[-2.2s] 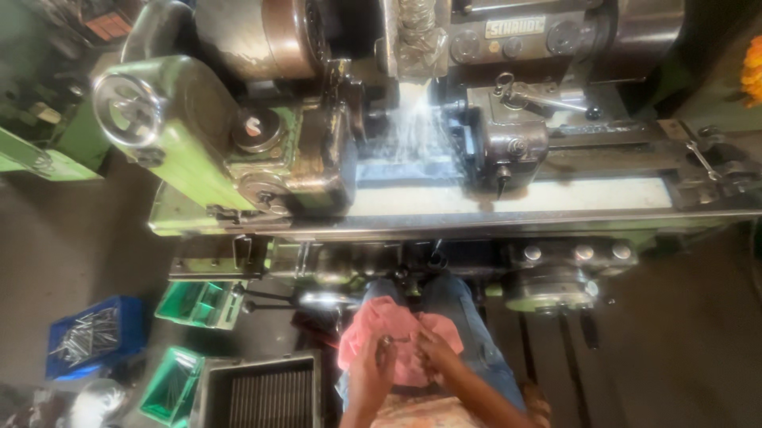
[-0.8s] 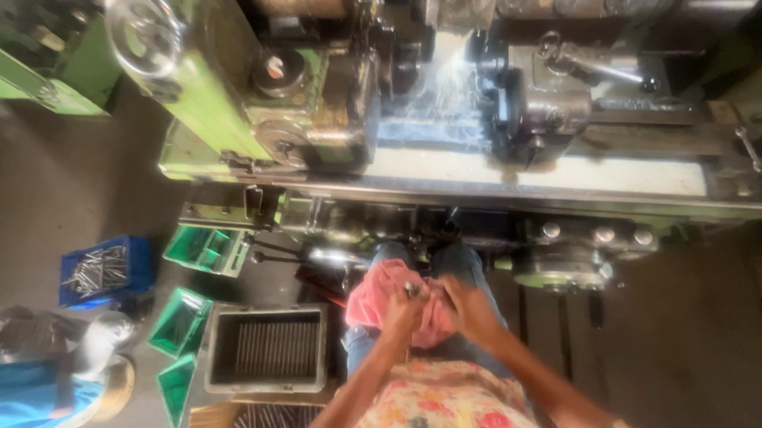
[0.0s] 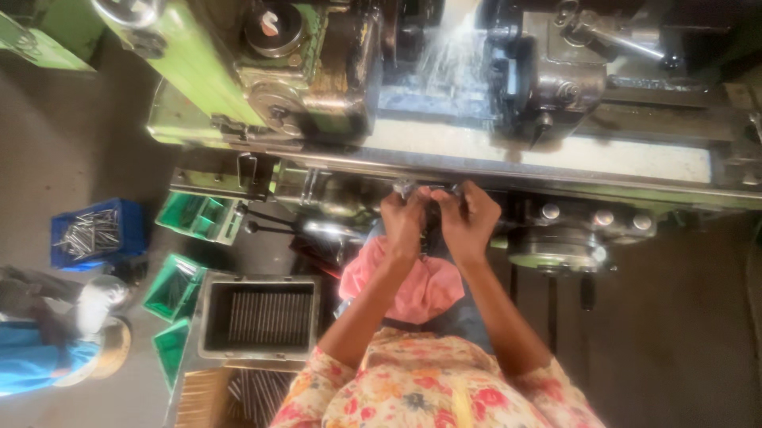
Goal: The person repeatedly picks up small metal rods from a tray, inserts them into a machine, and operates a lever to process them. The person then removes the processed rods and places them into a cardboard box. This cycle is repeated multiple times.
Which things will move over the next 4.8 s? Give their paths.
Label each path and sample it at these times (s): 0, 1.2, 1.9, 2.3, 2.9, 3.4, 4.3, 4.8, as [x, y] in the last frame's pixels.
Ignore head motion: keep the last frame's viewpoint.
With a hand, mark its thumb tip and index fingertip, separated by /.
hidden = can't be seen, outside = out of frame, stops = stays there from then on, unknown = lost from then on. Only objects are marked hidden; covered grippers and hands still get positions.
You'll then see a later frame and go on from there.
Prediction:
chrome lever with black knob: [631, 45] [631, 45] [624, 39] [611, 52] [617, 45] [621, 45] [621, 38] [608, 49]
small metal rod: [412, 208] [459, 175] [476, 59] [463, 55] [459, 43] [461, 43] [456, 42] [461, 35]
small metal rod: hidden [457, 30] [457, 30] [462, 46] [452, 49] [457, 51] [454, 51] [451, 46]
small metal wrench: [450, 190] [510, 173] hidden hidden hidden hidden hidden hidden
left hand: [424, 188]/[423, 202] [480, 157]/[474, 185] [464, 19]/[461, 23] [467, 26]/[457, 21] [456, 43]/[441, 26] [463, 42]/[444, 24] [458, 37]/[450, 23] [461, 38]/[437, 27]
right hand: [437, 189]/[461, 209] [508, 168]/[513, 184] [635, 66]/[663, 59] [632, 87]/[648, 85] [649, 76]/[666, 73] [651, 76]/[666, 77] [651, 73]/[665, 66] [646, 86]/[659, 86]

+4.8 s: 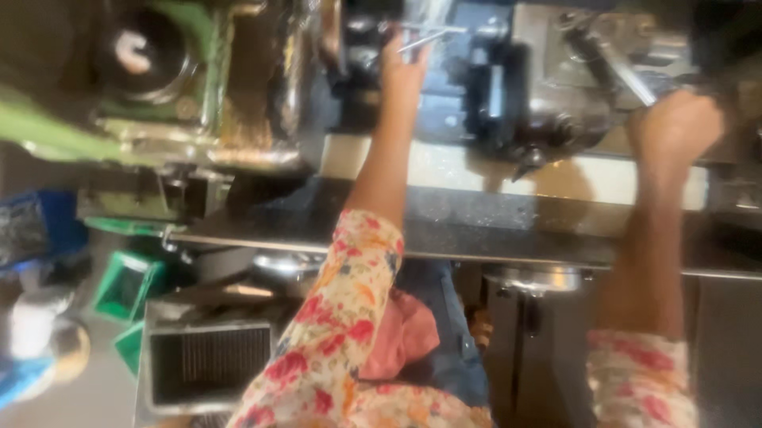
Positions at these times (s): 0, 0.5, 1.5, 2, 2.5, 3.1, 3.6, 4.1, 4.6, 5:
chrome lever with black knob: [626, 76] [636, 67] [663, 110] stops
small metal rod: [418, 43] [418, 41] [276, 217] [359, 344] [354, 336] [360, 355] [341, 351] [320, 336] [343, 349] [253, 364]
small metal wrench: hidden hidden hidden hidden [389, 346] [397, 352] [376, 338] [374, 343] [371, 348] [453, 332]
left hand: [431, 32]/[398, 14] [427, 26]/[405, 13] [303, 223]/[271, 214] [375, 349]/[370, 343] [375, 335]/[368, 339] [386, 354]/[372, 345] [363, 342]/[350, 348] [333, 324]/[338, 330] [348, 343]/[340, 346] [265, 358]/[250, 358]
right hand: [660, 109]/[677, 110] [669, 90]/[680, 95] [513, 225]/[519, 231] [399, 318]/[388, 316] [396, 335]/[384, 338] [399, 339]/[387, 345] [380, 339]/[370, 329] [353, 333]/[356, 335] [361, 355]/[363, 341] [451, 332]/[458, 327]

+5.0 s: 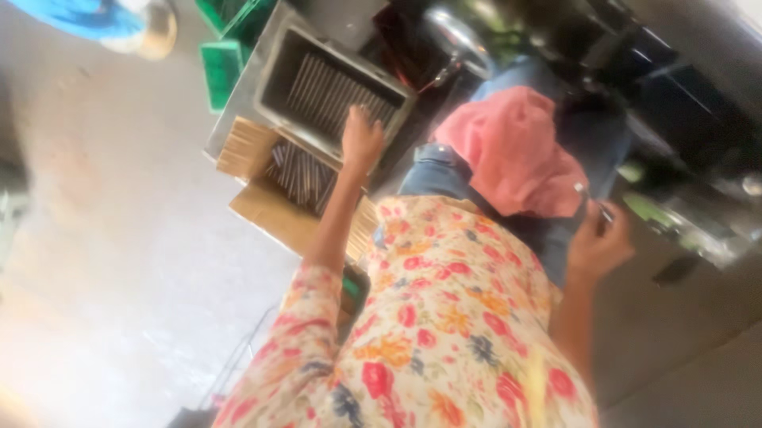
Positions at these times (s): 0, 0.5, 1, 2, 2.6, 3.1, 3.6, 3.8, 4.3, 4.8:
small metal rod: [363, 117] [317, 76] hidden hidden hidden hidden hidden hidden hidden hidden
small metal rod: hidden hidden hidden [334, 171] [592, 155] [559, 169] [543, 172] [537, 173] [503, 152] [523, 185]
small metal wrench: [593, 202] [628, 230] [606, 208] [587, 193] [633, 166] [596, 194] [555, 190] [543, 189] [551, 176] [577, 199]
left hand: [378, 118]/[365, 109] [335, 81]/[321, 59] [321, 154]/[307, 142] [338, 164]/[342, 159] [610, 166]/[627, 125] [573, 166]/[595, 156] [522, 223]/[562, 220] [536, 192]/[542, 183] [520, 153]/[523, 139] [562, 185]/[547, 195]
right hand: [593, 200]/[600, 201] [627, 235]/[634, 235] [607, 212]/[614, 212] [589, 197]/[595, 198] [639, 168]/[644, 170] [594, 194]/[609, 191] [534, 208]/[535, 223] [553, 188]/[541, 197] [550, 185]/[556, 170] [574, 205]/[588, 186]

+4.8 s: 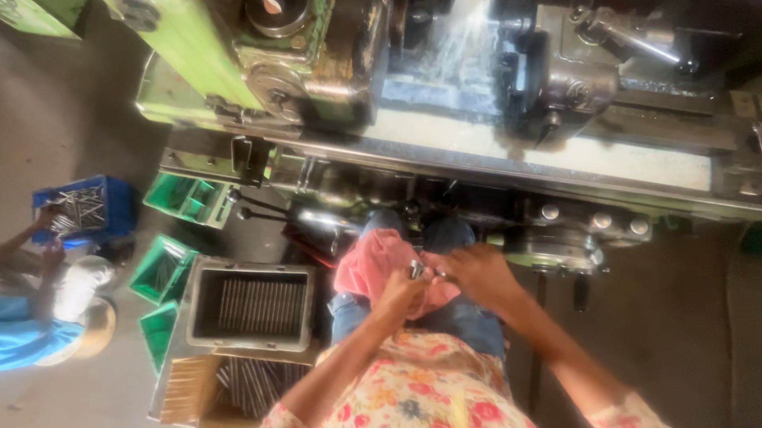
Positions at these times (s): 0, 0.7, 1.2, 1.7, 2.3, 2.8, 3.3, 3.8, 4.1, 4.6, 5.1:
chrome lever with black knob: [645, 45] [645, 45] [645, 45] [645, 45] [639, 42] [623, 56] [635, 50] [641, 44] [640, 42] [641, 41] [626, 57]
small metal rod: hidden hidden hidden [472, 13] [472, 13] [476, 30] [471, 55] [475, 48] [462, 35] [468, 24] [468, 24]
small metal rod: [411, 285] [425, 252] [427, 240] [471, 177] [489, 56] [476, 40] [470, 46] [474, 40] [464, 28] [476, 18] [474, 21]
small metal wrench: [444, 275] [460, 241] [483, 220] hidden hidden hidden hidden hidden hidden hidden hidden
left hand: [433, 271]/[431, 283] [433, 226]/[428, 245] [453, 203]/[449, 218] [498, 131]/[497, 154] [470, 8]/[465, 13] [474, 1]/[471, 2] [449, 29]/[456, 31] [453, 23]/[455, 26] [472, 36]/[451, 18] [470, 17]/[454, 5] [470, 18]/[449, 11]
right hand: [446, 280]/[443, 263] [445, 242]/[469, 238] [470, 220]/[490, 208] [567, 164]/[578, 184] [655, 66]/[672, 61] [641, 80]/[661, 79] [659, 66]/[673, 67] [666, 57]/[674, 60] [664, 59]/[680, 59] [663, 60]/[675, 59] [655, 88]/[669, 87]

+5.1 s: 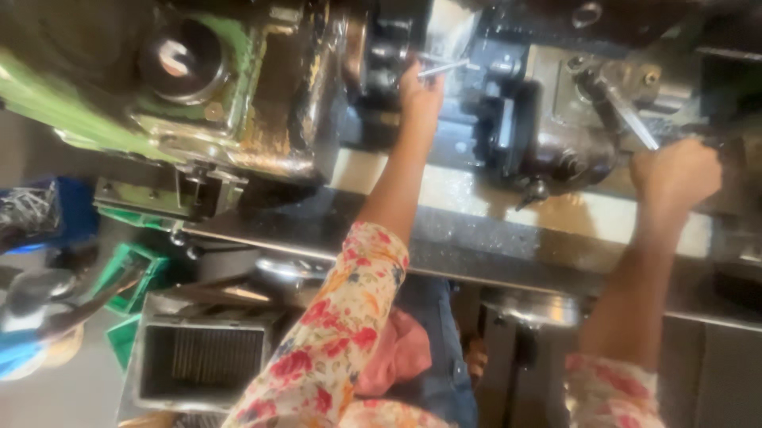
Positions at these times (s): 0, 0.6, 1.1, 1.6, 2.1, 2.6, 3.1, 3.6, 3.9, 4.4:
chrome lever with black knob: [629, 117] [633, 118] [655, 122] [655, 122] [655, 122] [655, 122] hidden hidden hidden hidden
small metal rod: [439, 69] [439, 68] [385, 56] [247, 269] [351, 358] [323, 403] [318, 374] [331, 372] [212, 367] [201, 374]
small metal wrench: hidden hidden hidden hidden hidden hidden hidden [394, 357] [458, 355] [448, 364]
left hand: [443, 58]/[419, 45] [445, 55]/[423, 46] [394, 25]/[394, 23] [269, 253]/[262, 242] [375, 346]/[370, 355] [374, 405]/[360, 405] [360, 372]/[359, 384] [347, 365]/[349, 361] [216, 357]/[218, 346] [233, 359]/[198, 350]
right hand: [659, 155]/[676, 157] [660, 158]/[673, 154] [472, 320]/[469, 307] [504, 257]/[509, 262] [400, 341]/[390, 360] [396, 368]/[390, 381] [368, 381]/[379, 388] [398, 362]/[403, 356] [462, 360]/[471, 359] [448, 369]/[458, 368]

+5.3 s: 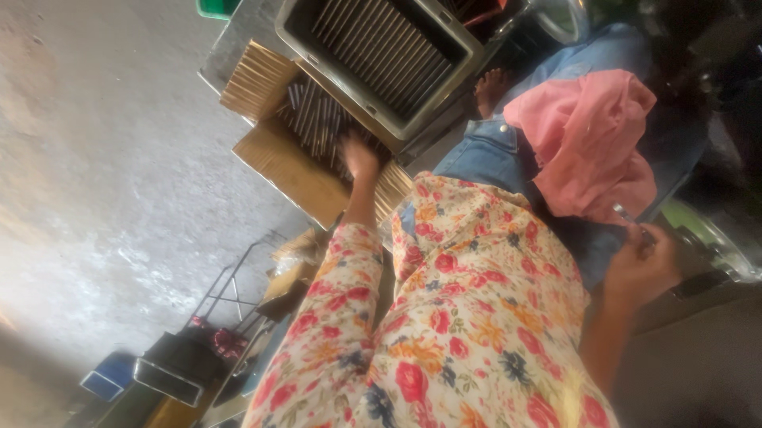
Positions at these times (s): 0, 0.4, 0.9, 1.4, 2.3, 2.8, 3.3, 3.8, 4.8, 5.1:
small metal rod: hidden hidden [343, 143] [503, 112] [660, 222] [582, 192] [530, 173] [568, 160] [545, 171] [537, 167]
small metal wrench: [631, 222] [629, 216] [629, 228] [645, 185] [700, 259] [643, 218] [602, 188] [603, 195] [606, 209] [616, 211]
left hand: [366, 134]/[351, 116] [363, 137]/[361, 122] [351, 133]/[352, 130] [513, 121]/[528, 89] [679, 218]/[703, 207] [598, 255]/[634, 236] [572, 155]/[567, 156] [584, 166]/[578, 169] [570, 189]/[562, 186] [560, 176]/[561, 170]
right hand: [632, 226]/[640, 229] [635, 226]/[638, 223] [630, 231]/[635, 233] [662, 202]/[663, 199] [699, 261]/[713, 259] [589, 216]/[583, 228] [592, 203]/[607, 183] [610, 207]/[616, 188] [596, 227]/[599, 216] [612, 220]/[637, 215]

